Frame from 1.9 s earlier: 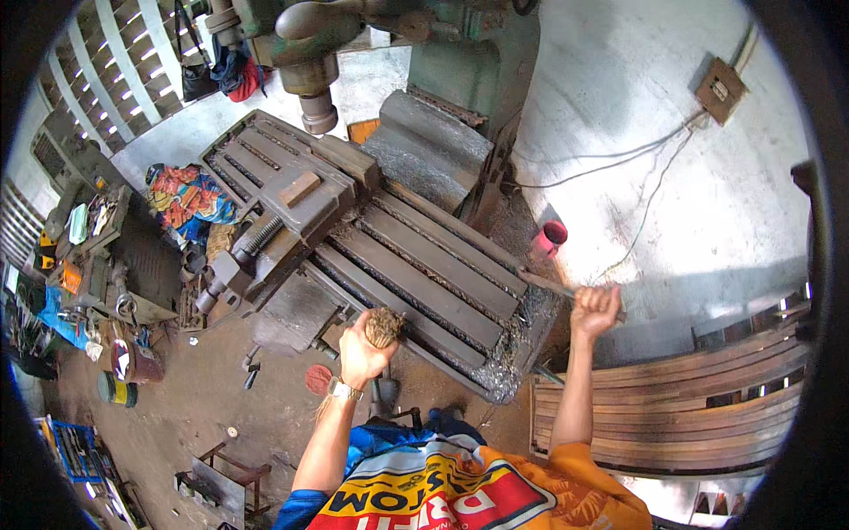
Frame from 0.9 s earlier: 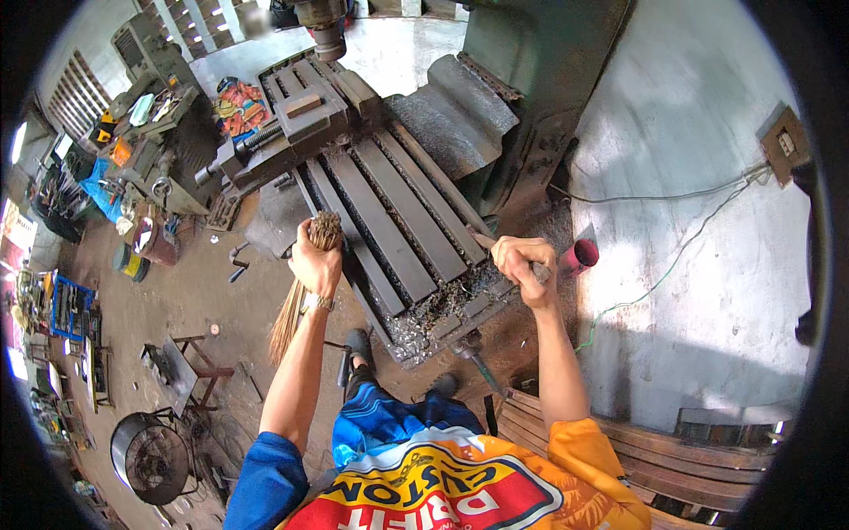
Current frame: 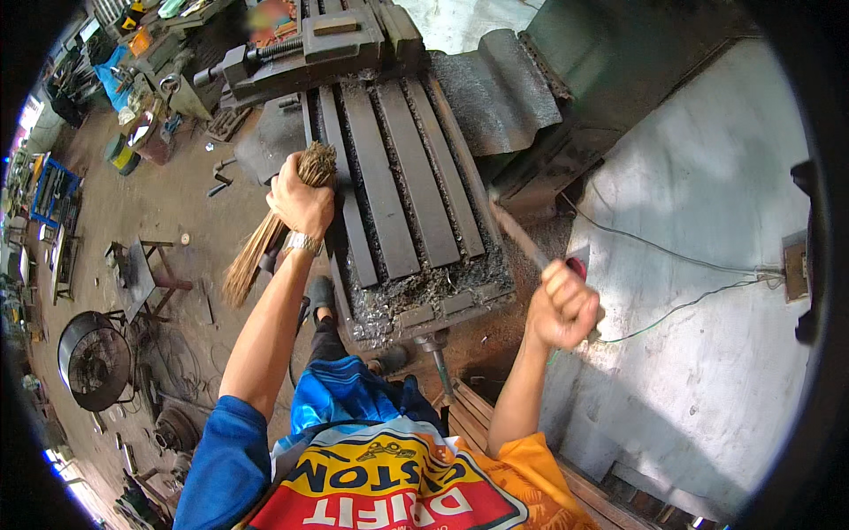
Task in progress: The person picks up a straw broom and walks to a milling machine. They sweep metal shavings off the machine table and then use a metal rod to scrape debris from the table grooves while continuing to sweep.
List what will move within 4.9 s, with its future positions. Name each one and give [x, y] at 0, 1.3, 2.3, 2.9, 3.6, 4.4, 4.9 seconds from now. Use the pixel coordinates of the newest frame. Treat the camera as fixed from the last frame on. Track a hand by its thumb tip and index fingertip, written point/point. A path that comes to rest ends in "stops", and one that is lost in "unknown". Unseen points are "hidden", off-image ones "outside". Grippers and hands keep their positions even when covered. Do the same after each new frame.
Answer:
metal scraper rod: [536, 256] [526, 276] [496, 319] [552, 294] [540, 266] [515, 266] [531, 258]
right hand: [593, 297]/[566, 318] [594, 312]/[567, 336] [559, 364]/[525, 381] [612, 364]/[573, 374] [600, 303]/[571, 330] [572, 247]/[557, 295] [596, 298]/[565, 326]

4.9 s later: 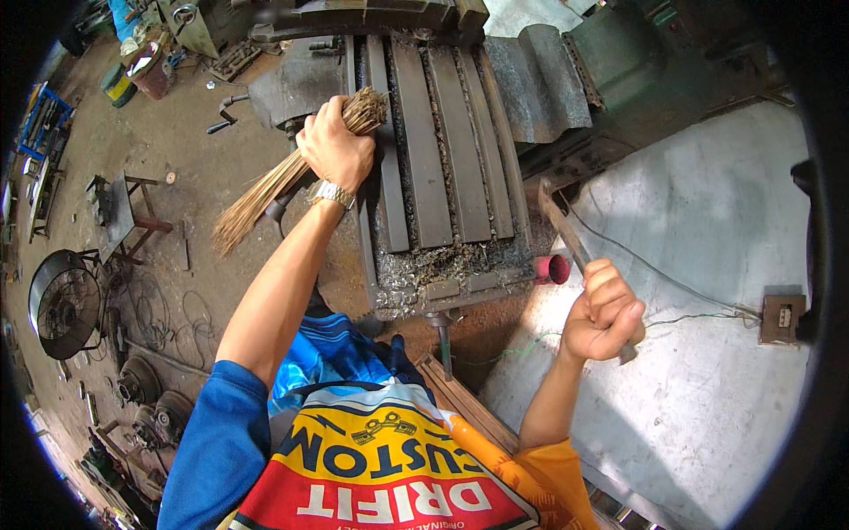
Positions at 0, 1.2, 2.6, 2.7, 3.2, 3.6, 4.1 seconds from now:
metal scraper rod: [577, 252] [550, 267] [560, 280] [561, 279] [582, 292] [573, 294] [584, 293]
right hand: [632, 299]/[595, 320] [608, 273]/[583, 308] [621, 295]/[592, 325] [625, 298]/[594, 327] [634, 329]/[597, 347] [628, 314]/[592, 337] [641, 326]/[601, 346]

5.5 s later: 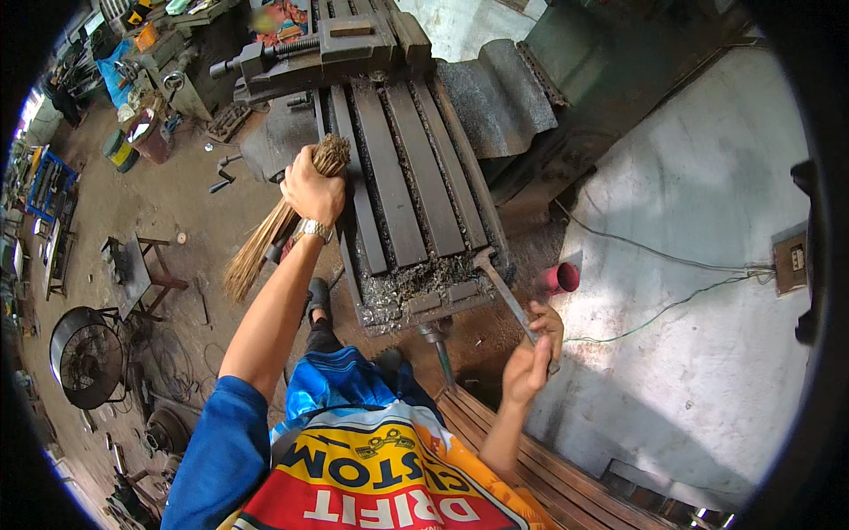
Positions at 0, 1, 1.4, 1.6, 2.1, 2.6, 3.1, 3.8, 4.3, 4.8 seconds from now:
metal scraper rod: [512, 303] [504, 266] [456, 191] [472, 233] [495, 268] [475, 247] [471, 217] [463, 207] [483, 216] [434, 110]
right hand: [548, 339]/[535, 332] [514, 309]/[515, 276] [470, 223]/[467, 193] [486, 273]/[482, 238] [508, 316]/[508, 277] [489, 298]/[487, 255] [489, 259]/[486, 221] [479, 251]/[475, 212] [504, 261]/[499, 225] [445, 129]/[442, 108]

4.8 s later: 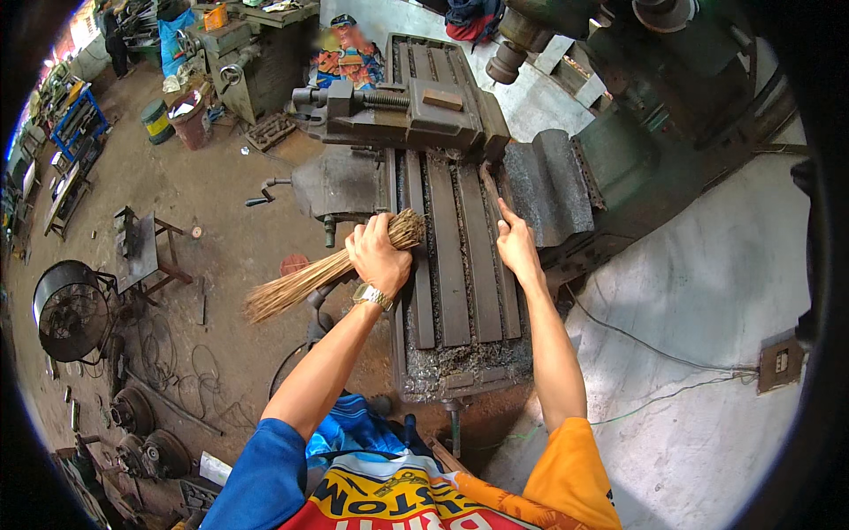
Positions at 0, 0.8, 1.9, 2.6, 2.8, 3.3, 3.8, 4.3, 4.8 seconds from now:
metal scraper rod: [496, 199] [520, 347] [512, 323] [499, 210] [504, 242] [519, 382] [500, 223] [508, 331] [531, 350]
right hand: [503, 221]/[503, 198] [528, 378]/[530, 348] [518, 366]/[522, 330] [509, 237]/[509, 216] [513, 276]/[513, 246] [526, 418]/[529, 389] [507, 248]/[506, 225] [509, 372]/[517, 338] [538, 392]/[542, 362]

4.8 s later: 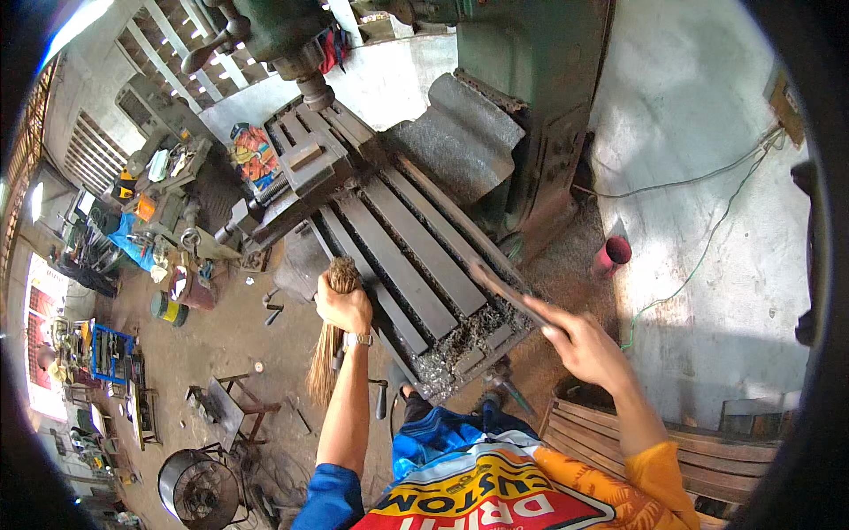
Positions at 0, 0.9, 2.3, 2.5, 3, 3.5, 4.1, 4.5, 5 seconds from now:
metal scraper rod: [511, 295] [481, 276] [495, 293] [524, 328] [491, 318] [420, 245] [407, 239] [463, 309] [428, 259]
right hand: [544, 329]/[531, 299] [507, 310]/[494, 276] [532, 336]/[513, 299] [553, 368]/[541, 333] [521, 345]/[505, 316] [444, 267]/[434, 243] [434, 264]/[419, 238] [496, 349]/[480, 313] [456, 285]/[441, 253]

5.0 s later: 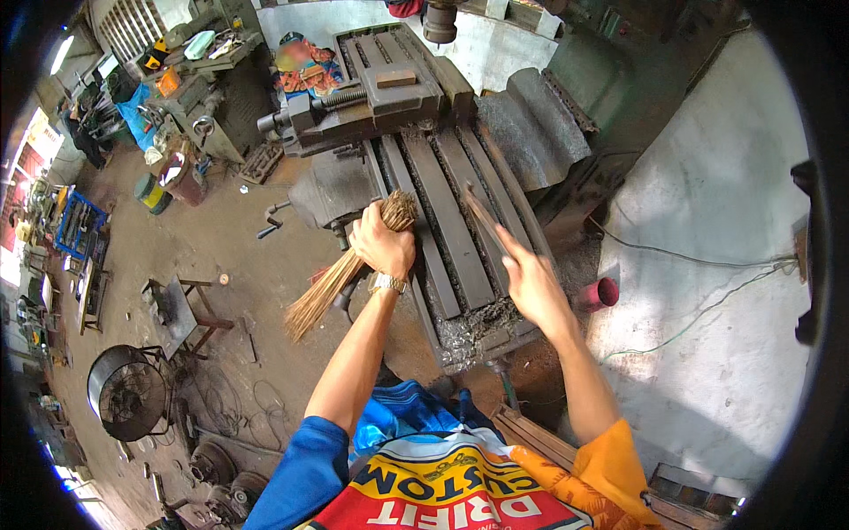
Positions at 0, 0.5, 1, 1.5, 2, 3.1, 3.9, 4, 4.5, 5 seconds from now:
metal scraper rod: [491, 228] [477, 229] [514, 302] [512, 257] [506, 182] [522, 234] [517, 286] [520, 270] [520, 299] [523, 311]
right hand: [509, 263]/[505, 227] [497, 277]/[495, 236] [526, 347]/[522, 313] [540, 261]/[514, 262] [536, 146]/[527, 189] [567, 229]/[553, 269] [557, 294]/[542, 324] [571, 262]/[558, 299] [570, 312]/[555, 345] [573, 337]/[556, 365]

